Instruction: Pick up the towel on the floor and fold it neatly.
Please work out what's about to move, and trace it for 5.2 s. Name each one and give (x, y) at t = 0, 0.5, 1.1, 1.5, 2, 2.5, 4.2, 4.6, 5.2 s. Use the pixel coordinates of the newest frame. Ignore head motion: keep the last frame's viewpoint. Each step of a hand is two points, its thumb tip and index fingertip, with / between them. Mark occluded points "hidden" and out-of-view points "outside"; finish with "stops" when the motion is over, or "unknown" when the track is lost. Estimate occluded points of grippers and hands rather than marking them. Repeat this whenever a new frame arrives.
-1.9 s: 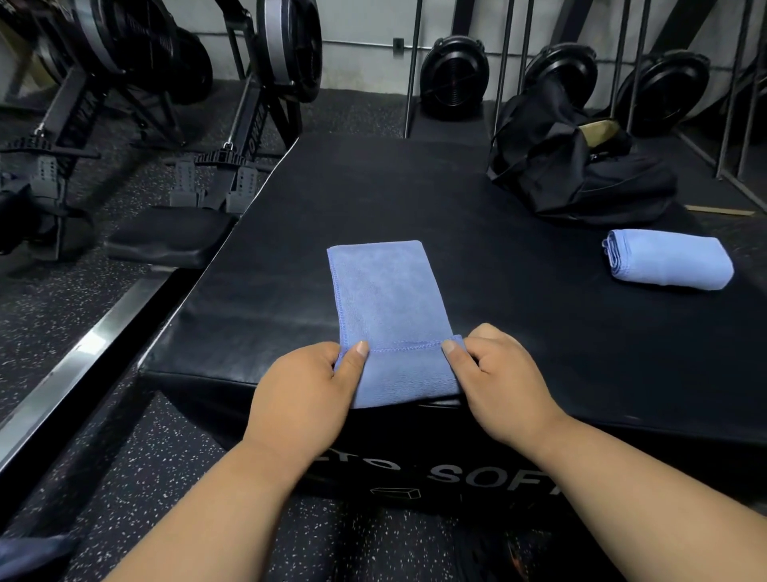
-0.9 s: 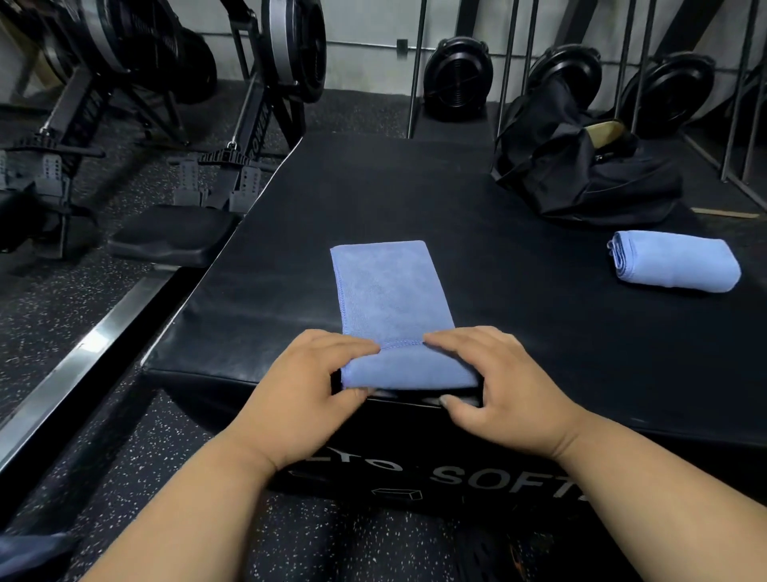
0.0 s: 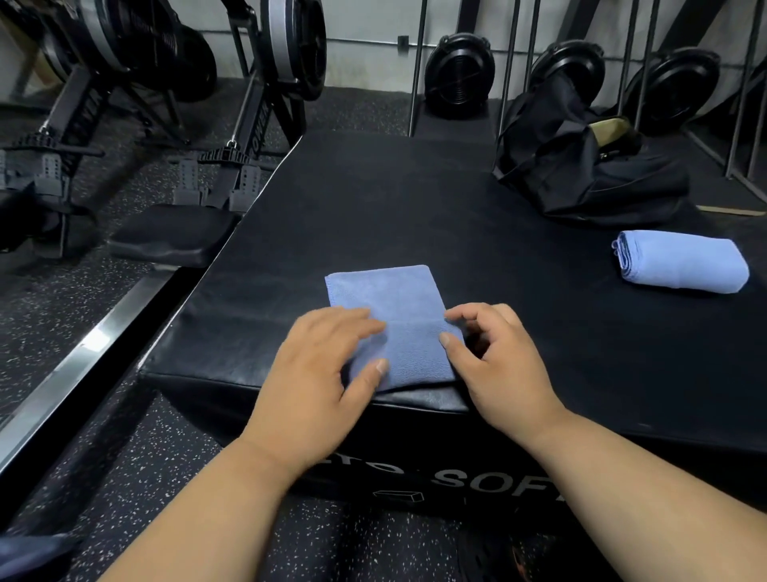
light blue towel: (395, 326) (393, 362) (362, 334) (389, 358) outside outside hidden hidden hidden
left hand: (381, 364)/(376, 326) (367, 381)/(372, 355) (333, 310)/(318, 316) (361, 336)/(339, 351) (529, 340)/(506, 320) (652, 277)/(627, 274) outside outside outside
right hand: (445, 335)/(445, 319) (440, 393)/(429, 338) (431, 313)/(441, 302) (436, 321)/(445, 340) (636, 314)/(646, 312) outside (60, 541)/(34, 553) outside outside

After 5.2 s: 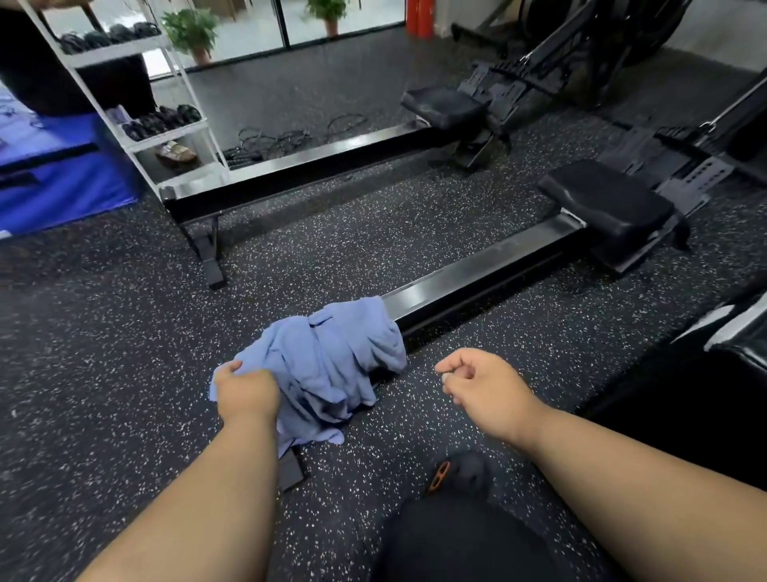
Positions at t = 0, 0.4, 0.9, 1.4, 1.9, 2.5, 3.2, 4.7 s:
light blue towel: (258, 372) (285, 391) hidden hidden hidden hidden hidden hidden
left hand: (258, 382)/(237, 364) (249, 309)/(220, 289) unknown
right hand: (449, 377)/(438, 373) (490, 392)/(475, 382) outside unknown

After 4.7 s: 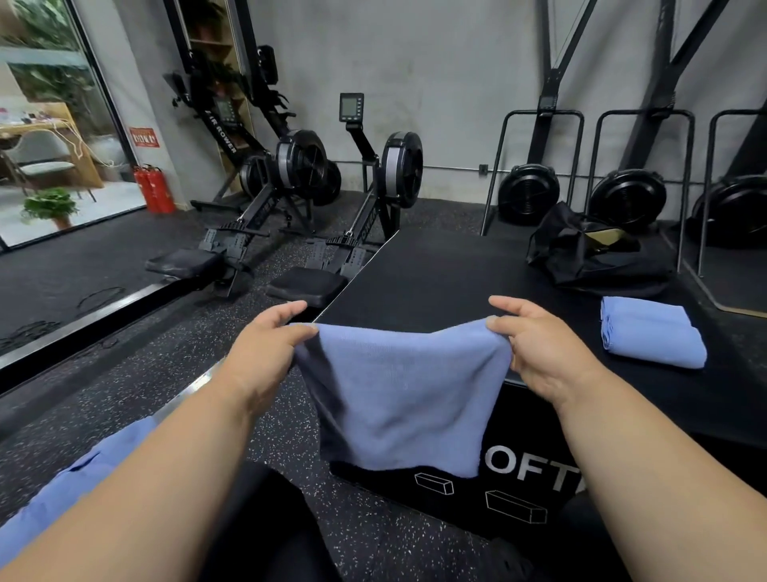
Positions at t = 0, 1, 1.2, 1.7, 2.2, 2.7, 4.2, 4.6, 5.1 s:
light blue towel: (401, 394) (438, 172) (447, 279) (442, 338) (445, 340) (446, 352) (444, 349) (444, 267) (447, 333)
left hand: (314, 328)/(309, 305) (359, 145)/(361, 119) (385, 317)/(390, 297) (392, 382)/(392, 371) (379, 316)/(372, 303) (388, 294)/(371, 281) (391, 320)/(384, 285) (394, 235)/(375, 210) (388, 365)/(390, 342)
right hand: (486, 323)/(486, 300) (547, 134)/(543, 105) (529, 297)/(518, 277) (522, 377)/(515, 360) (504, 325)/(505, 315) (488, 300)/(488, 284) (473, 316)/(472, 290) (492, 233)/(494, 203) (520, 357)/(509, 315)

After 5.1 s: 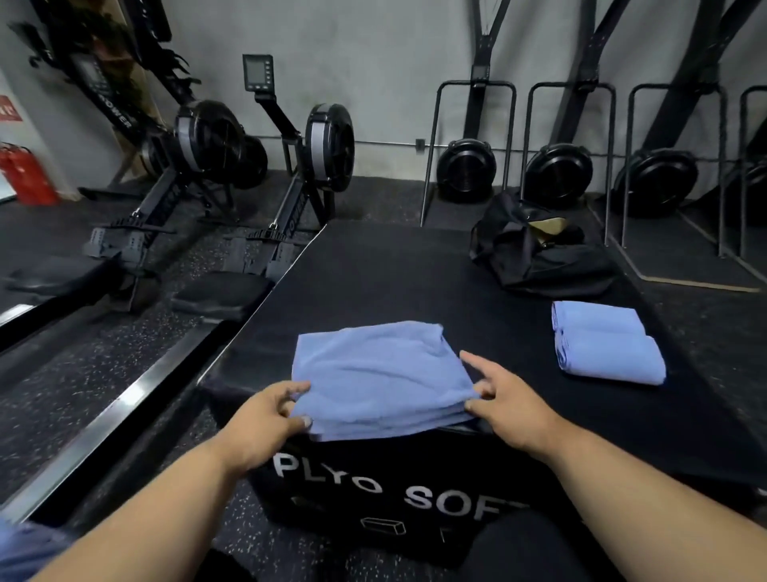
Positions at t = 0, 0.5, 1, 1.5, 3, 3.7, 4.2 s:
light blue towel: (381, 378) (387, 375) (375, 291) (387, 392) (367, 409) (455, 388) (432, 394)
left hand: (307, 430)/(309, 395) (312, 319)/(304, 297) (314, 249)/(300, 225) (308, 391)/(306, 357) (280, 378)/(265, 348) (407, 306)/(413, 281) (372, 323)/(369, 303)
right hand: (471, 404)/(455, 350) (451, 324)/(442, 299) (435, 252)/(437, 228) (482, 391)/(465, 363) (365, 335)/(350, 312) (529, 333)/(523, 309) (499, 340)/(501, 323)

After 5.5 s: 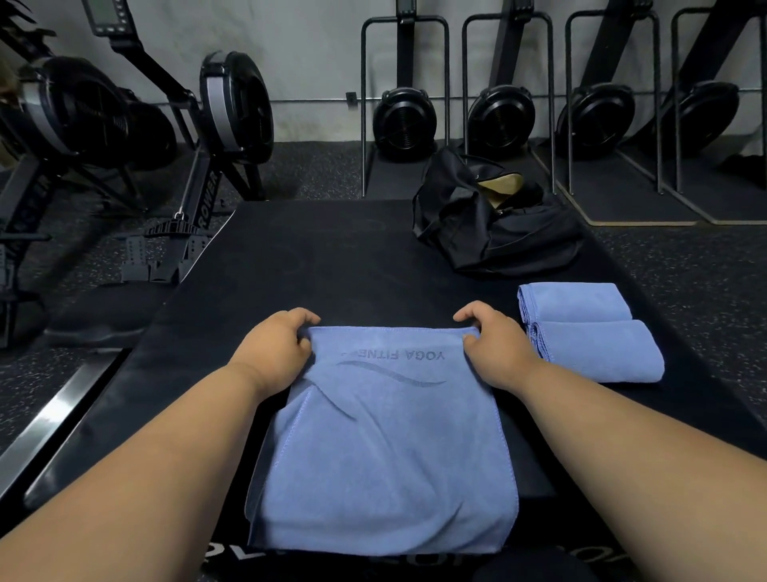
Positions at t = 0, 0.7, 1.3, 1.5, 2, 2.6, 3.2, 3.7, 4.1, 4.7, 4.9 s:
light blue towel: (389, 438) (391, 510) outside outside outside outside hidden outside outside outside outside
left hand: (298, 340)/(315, 319) (173, 471)/(204, 430) outside outside outside outside unknown
right hand: (473, 336)/(455, 320) (532, 334)/(509, 362) (661, 417)/(524, 487) (626, 421)/(491, 497) outside outside outside unknown

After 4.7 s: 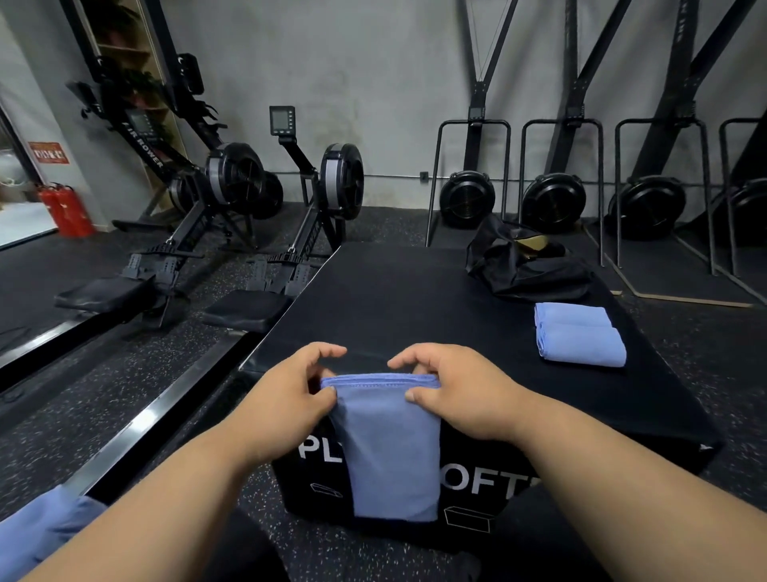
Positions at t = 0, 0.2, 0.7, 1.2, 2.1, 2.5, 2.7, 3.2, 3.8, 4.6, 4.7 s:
light blue towel: (389, 444) (387, 434) (372, 316) (388, 283) (392, 340) (392, 338) (392, 338) (394, 339) (395, 358) (397, 356) (399, 364)
left hand: (329, 389)/(344, 353) (332, 386)/(347, 358) (339, 239)/(343, 219) (353, 315)/(359, 296) (363, 352)/(362, 337) (363, 355)/(361, 329) (365, 369)/(378, 353) (366, 373)/(370, 348) (370, 357)/(362, 354) (366, 375)/(377, 348) (370, 382)/(376, 354)
right hand: (408, 392)/(391, 367) (407, 398)/(392, 385) (399, 239)/(392, 220) (412, 324)/(407, 319) (412, 354)/(417, 357) (413, 358)/(419, 340) (428, 367)/(413, 353) (422, 370)/(414, 346) (422, 358)/(424, 350) (427, 387)/(412, 351) (430, 386)/(417, 350)

